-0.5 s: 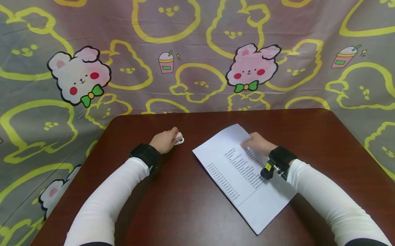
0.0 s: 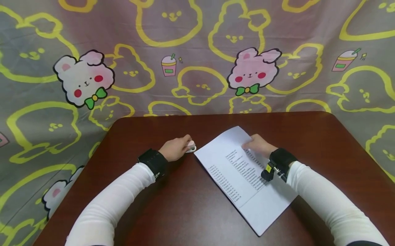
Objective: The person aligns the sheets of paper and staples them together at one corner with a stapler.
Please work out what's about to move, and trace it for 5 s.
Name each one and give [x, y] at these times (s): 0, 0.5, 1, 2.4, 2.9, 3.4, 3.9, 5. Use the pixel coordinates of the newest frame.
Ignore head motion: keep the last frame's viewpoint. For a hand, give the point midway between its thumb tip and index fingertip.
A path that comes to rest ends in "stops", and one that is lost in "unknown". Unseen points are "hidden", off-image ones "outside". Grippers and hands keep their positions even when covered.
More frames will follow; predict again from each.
left hand: [182, 144] [188, 146] [189, 147] [190, 146] [193, 132] stops

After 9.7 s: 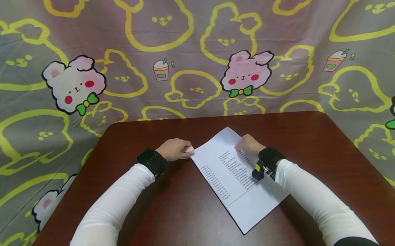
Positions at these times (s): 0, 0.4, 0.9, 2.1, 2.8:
stack of printed white paper sheets: [238, 176] [237, 176] [237, 176] [235, 172] [230, 165]
small pale pink stapler: [188, 151] [182, 152] [174, 154] [169, 150] [169, 150]
left hand: [183, 152] [177, 151] [169, 148] [185, 144] [191, 147]

